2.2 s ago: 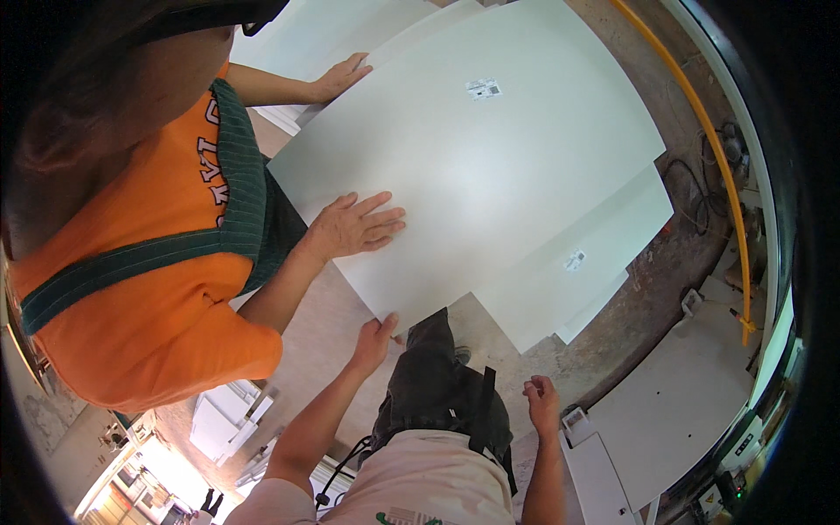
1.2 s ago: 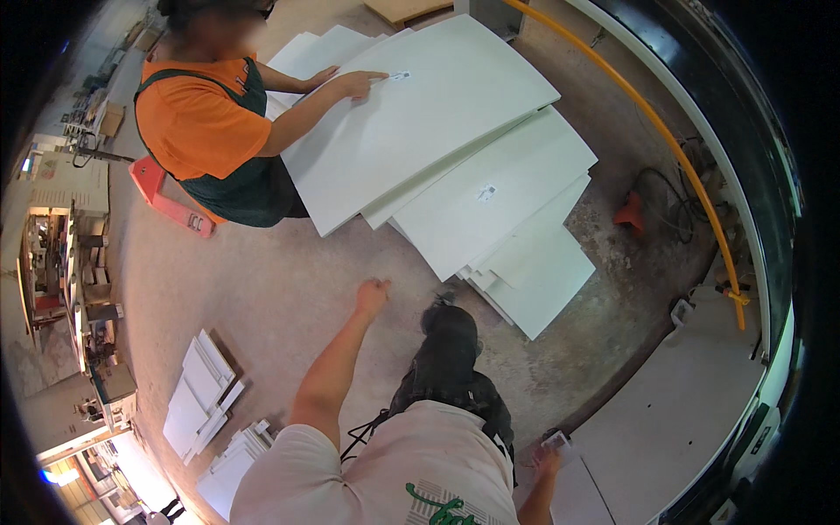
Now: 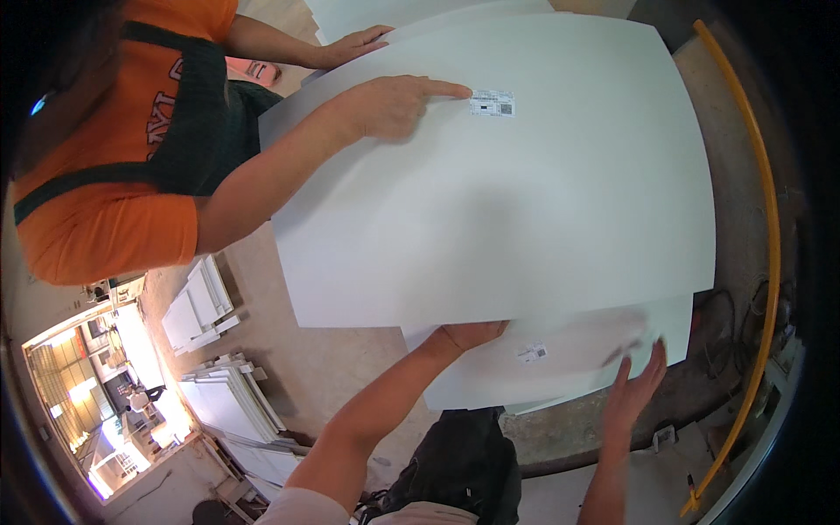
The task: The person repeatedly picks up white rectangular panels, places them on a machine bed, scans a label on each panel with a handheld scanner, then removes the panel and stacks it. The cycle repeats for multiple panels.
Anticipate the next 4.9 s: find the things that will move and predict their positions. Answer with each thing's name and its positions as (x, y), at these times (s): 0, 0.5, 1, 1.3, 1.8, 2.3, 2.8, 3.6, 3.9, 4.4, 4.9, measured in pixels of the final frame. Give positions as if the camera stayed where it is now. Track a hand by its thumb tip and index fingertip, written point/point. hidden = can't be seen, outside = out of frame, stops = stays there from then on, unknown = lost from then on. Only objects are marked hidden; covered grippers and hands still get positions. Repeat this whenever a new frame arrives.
left hand: (508, 303)/(511, 284) (505, 312)/(502, 303) (507, 316)/(504, 307) (506, 316)/(503, 307) (505, 314)/(503, 305) (502, 312)/(502, 302) (453, 267)/(447, 261) (542, 450)/(532, 440) (577, 485)/(567, 476) (589, 477)/(584, 467) (692, 483)/(688, 472)
right hand: (629, 364)/(650, 347) (614, 298)/(638, 281) (611, 304)/(640, 286) (613, 301)/(641, 283) (614, 297)/(637, 280) (617, 296)/(640, 279) (556, 404)/(571, 389) (678, 467)/(677, 462) (700, 458)/(701, 453) outside outside

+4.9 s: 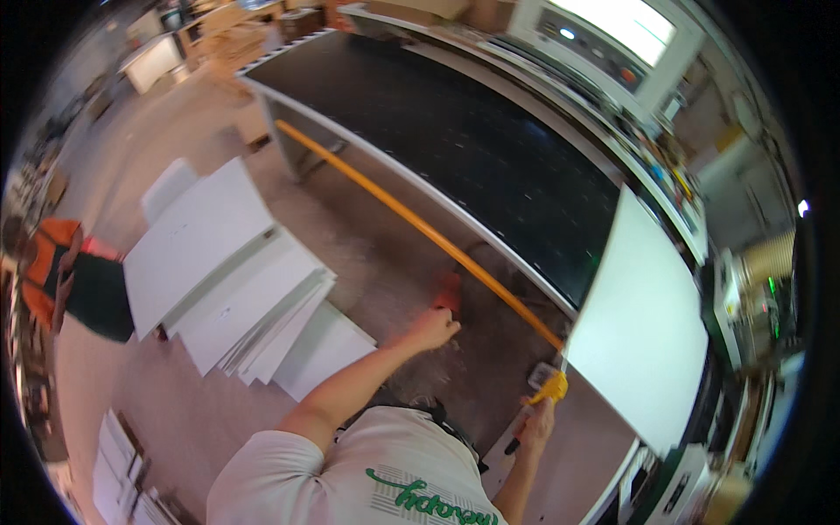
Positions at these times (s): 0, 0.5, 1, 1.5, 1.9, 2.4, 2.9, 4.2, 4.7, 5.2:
yellow air blow gun: (551, 388) (505, 342) (469, 392) (472, 404) (467, 410) (421, 402) (410, 398) (408, 379) (413, 374) (405, 349)
left hand: (456, 325)/(444, 326) (401, 305)/(399, 319) (404, 313)/(403, 328) (431, 347)/(426, 363) (439, 368)/(437, 379) (397, 370)/(398, 384) (390, 373)/(390, 382) (253, 322)/(251, 326) (257, 322)/(256, 328) (281, 330)/(276, 333)
right hand: (549, 397)/(532, 395) (513, 353)/(490, 358) (478, 397)/(470, 406) (478, 408)/(473, 417) (470, 420)/(472, 425) (419, 415)/(427, 413) (408, 407)/(415, 405) (405, 392)/(412, 392) (412, 388)/(419, 389) (403, 359)/(409, 351)

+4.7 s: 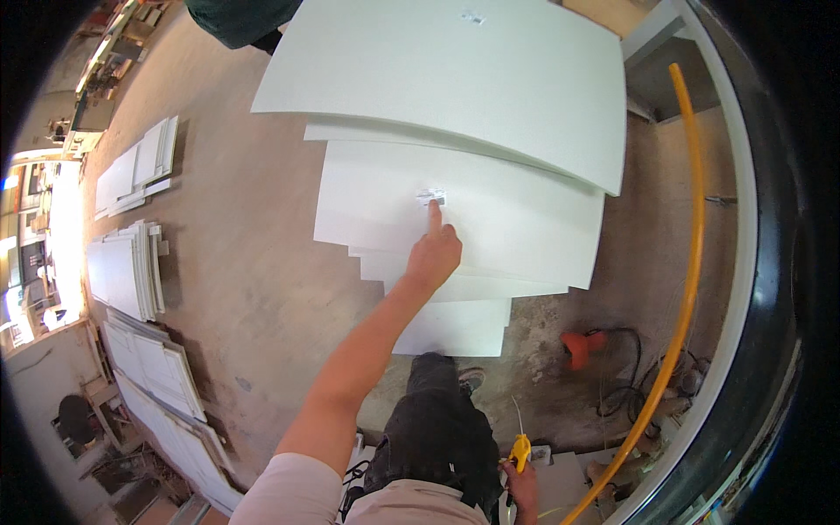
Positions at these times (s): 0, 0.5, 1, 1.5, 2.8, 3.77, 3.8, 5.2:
white squarish panel with drilled holes: hidden hidden hidden hidden outside (626, 518) (631, 516) hidden
yellow air blow gun: (520, 450) (551, 468) (582, 520) outside outside hidden hidden hidden
left hand: (453, 240)/(444, 243) (471, 279)/(458, 269) (557, 472)/(552, 458) (539, 497)/(541, 482) (570, 447)/(567, 432) (570, 509)/(561, 504) (575, 511)/(565, 507) unknown
right hand: (507, 463)/(508, 464) (542, 477)/(550, 469) (573, 524)/(570, 513) outside outside outside outside unknown

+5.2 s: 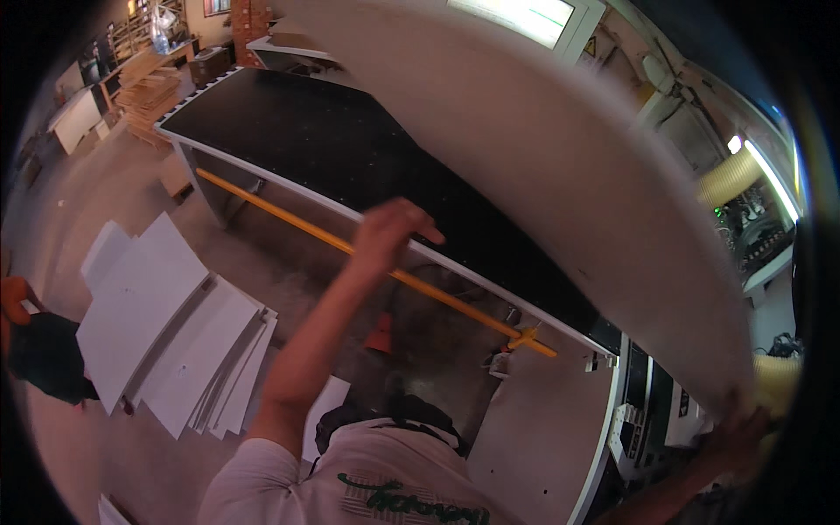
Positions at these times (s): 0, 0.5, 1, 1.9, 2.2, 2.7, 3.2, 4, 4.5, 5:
white rectangular panel with label: (138, 304) (138, 304) (138, 304) (138, 304) (138, 304) (138, 304) (138, 304) (138, 304) (138, 304) (141, 330)
white squarish panel with drilled holes: (564, 171) (628, 284) (565, 334) outside hidden hidden hidden hidden hidden hidden
left hand: (414, 224)/(423, 236) (463, 342)/(480, 343) (380, 364)/(394, 362) outside outside unknown

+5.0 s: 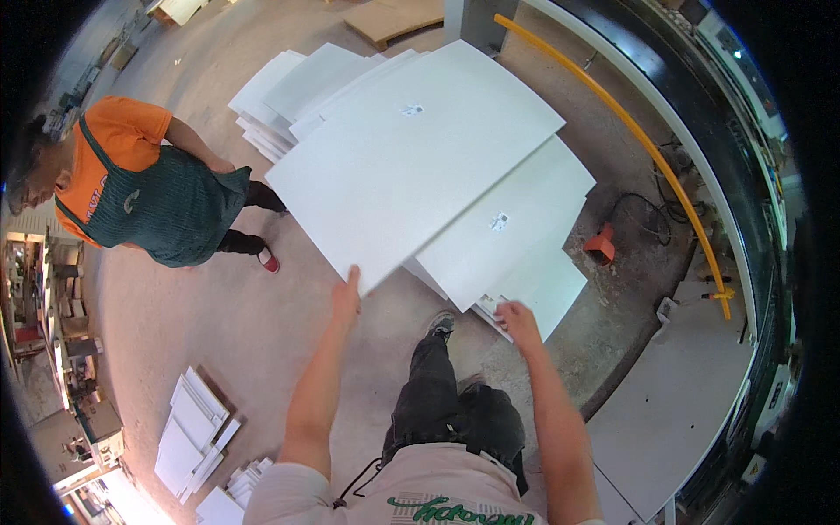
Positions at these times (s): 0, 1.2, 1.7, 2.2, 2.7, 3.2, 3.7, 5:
white rectangular panel with label: (413, 155) (697, 282) (718, 251) (729, 236) (723, 233) (719, 234) (746, 235) (752, 207)
black handheld barcode scanner: hidden hidden hidden hidden hidden hidden (762, 246) (786, 290)
left hand: (355, 265)/(364, 288) (628, 333)/(609, 336) (696, 211)/(676, 216) (705, 195)/(690, 201) (725, 209)/(722, 198) (734, 229)/(736, 224) (763, 258)/(759, 257) (784, 293)/(787, 284)
right hand: (500, 305)/(498, 311) (715, 368)/(711, 351) (736, 314)/(732, 307) (741, 283)/(746, 267) (743, 291)/(749, 283) (691, 465)/(687, 475) (754, 272)/(763, 266) (794, 245)/(796, 244)

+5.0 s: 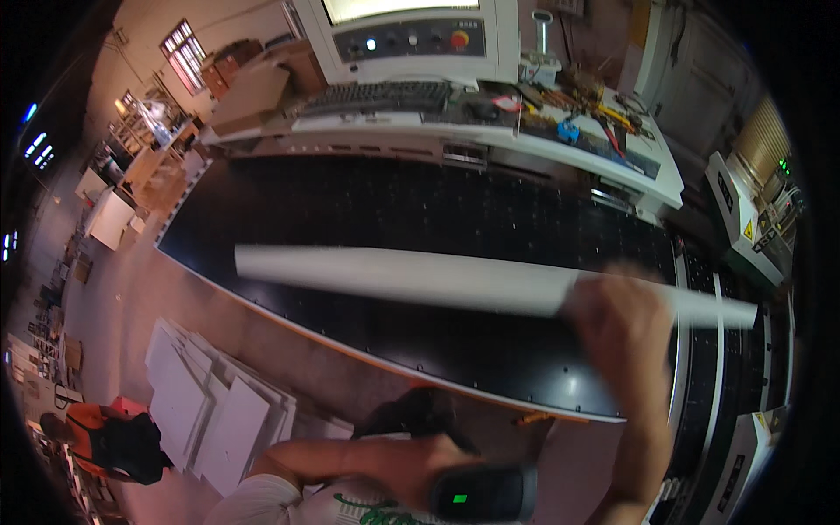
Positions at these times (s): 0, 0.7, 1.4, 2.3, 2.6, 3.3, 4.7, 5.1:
white rectangular panel with label: (486, 282) (498, 184) (516, 209) (567, 264) (605, 255) (608, 257) hidden (288, 476)
black handheld barcode scanner: (483, 495) (452, 435) (410, 411) (374, 356) (371, 354) (481, 351) (265, 520) (228, 523)
left hand: (458, 509)/(490, 479) (437, 464)/(449, 435) (396, 433)/(398, 418) (380, 370)/(385, 359) (380, 362)/(384, 361) (480, 375)/(478, 341) outside outside
right hand: (587, 301)/(592, 294) (575, 139)/(585, 95) (547, 173)/(581, 125) (466, 325)/(511, 308) (506, 306)/(557, 284) (541, 314)/(587, 287) (327, 494)/(327, 482) (250, 390)/(277, 382)

